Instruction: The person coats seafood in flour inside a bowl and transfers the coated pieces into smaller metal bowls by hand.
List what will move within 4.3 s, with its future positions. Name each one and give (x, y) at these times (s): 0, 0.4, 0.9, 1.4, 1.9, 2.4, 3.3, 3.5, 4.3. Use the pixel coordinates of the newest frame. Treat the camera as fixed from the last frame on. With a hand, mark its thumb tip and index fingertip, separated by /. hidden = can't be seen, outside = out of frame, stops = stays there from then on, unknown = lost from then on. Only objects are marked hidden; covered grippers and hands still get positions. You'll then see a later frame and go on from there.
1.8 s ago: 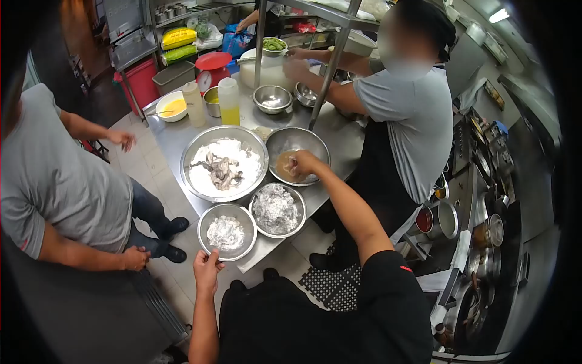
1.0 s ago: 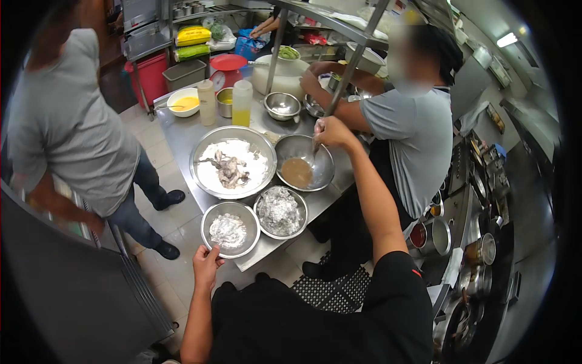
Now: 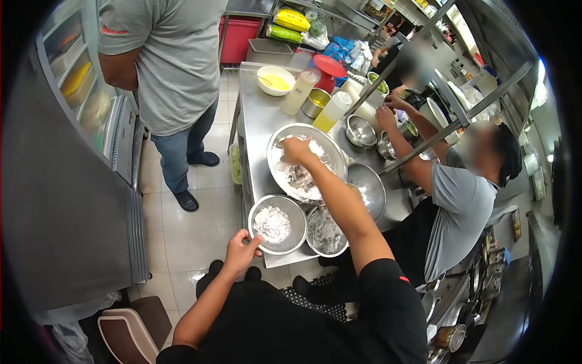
bunch of seafood pieces: (300, 177) (309, 183) (312, 178) (309, 176) (309, 174) (315, 170) (309, 180) (307, 167) (308, 172)
right hand: (285, 163)/(284, 146) (299, 177)/(301, 145) (310, 165)/(318, 138) (313, 170)/(316, 158) (304, 163)/(304, 150) (308, 156)/(313, 137) (313, 191)/(319, 171) (314, 171)/(318, 157) (317, 166)/(318, 149)

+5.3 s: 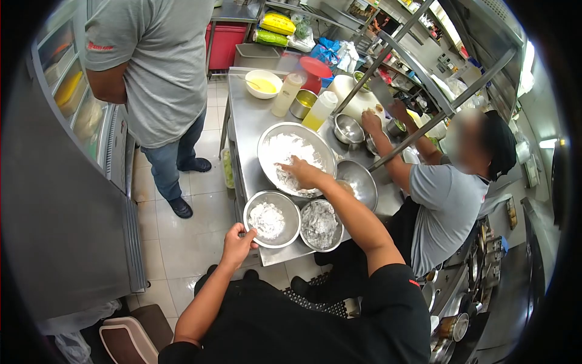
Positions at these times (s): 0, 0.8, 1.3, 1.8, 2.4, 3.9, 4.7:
bunch of seafood pieces: (293, 177) (331, 143) (271, 217) stops
right hand: (299, 180)/(283, 162) (339, 152)/(336, 138) (285, 221)/(277, 207) (309, 167)/(305, 158) (305, 160)/(305, 155) (289, 167)/(285, 161) (303, 162)/(298, 159)

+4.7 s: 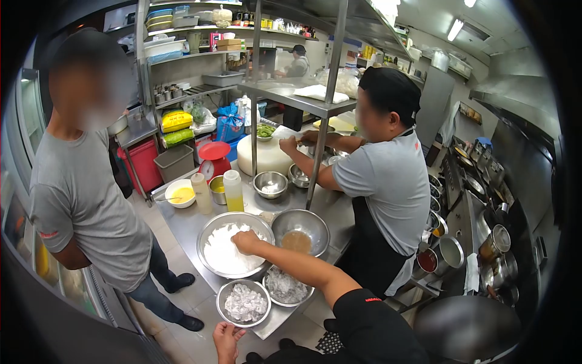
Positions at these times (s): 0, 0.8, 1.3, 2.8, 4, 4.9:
right hand: (241, 243)/(236, 243) (241, 254)/(238, 253) (238, 255)/(233, 253) (237, 256)/(236, 256) (239, 254)/(238, 254) (234, 258)/(229, 256)

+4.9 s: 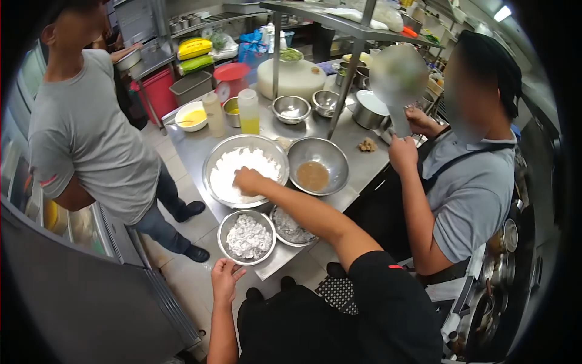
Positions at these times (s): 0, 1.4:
right hand: (242, 186)/(237, 183) (337, 182)/(335, 191)

